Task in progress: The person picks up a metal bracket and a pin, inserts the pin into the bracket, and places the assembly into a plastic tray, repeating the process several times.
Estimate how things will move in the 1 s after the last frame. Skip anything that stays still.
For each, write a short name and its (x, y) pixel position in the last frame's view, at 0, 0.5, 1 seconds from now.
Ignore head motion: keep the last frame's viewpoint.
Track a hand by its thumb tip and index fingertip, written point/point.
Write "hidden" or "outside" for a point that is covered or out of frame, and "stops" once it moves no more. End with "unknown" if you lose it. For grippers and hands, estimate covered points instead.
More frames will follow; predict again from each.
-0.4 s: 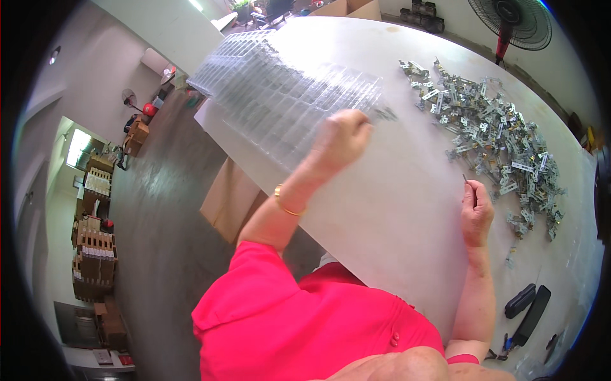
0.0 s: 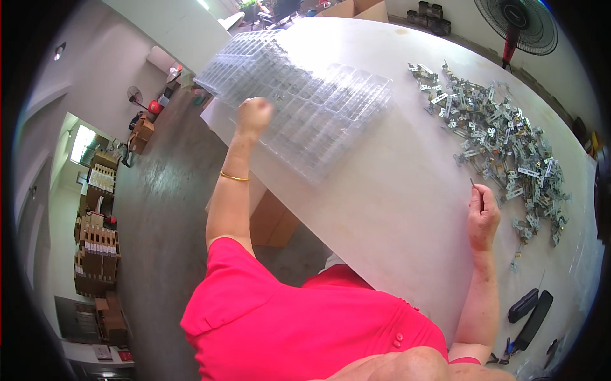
left hand: (270, 105)/(267, 106) (269, 113)/(265, 113) (329, 114)/(328, 114)

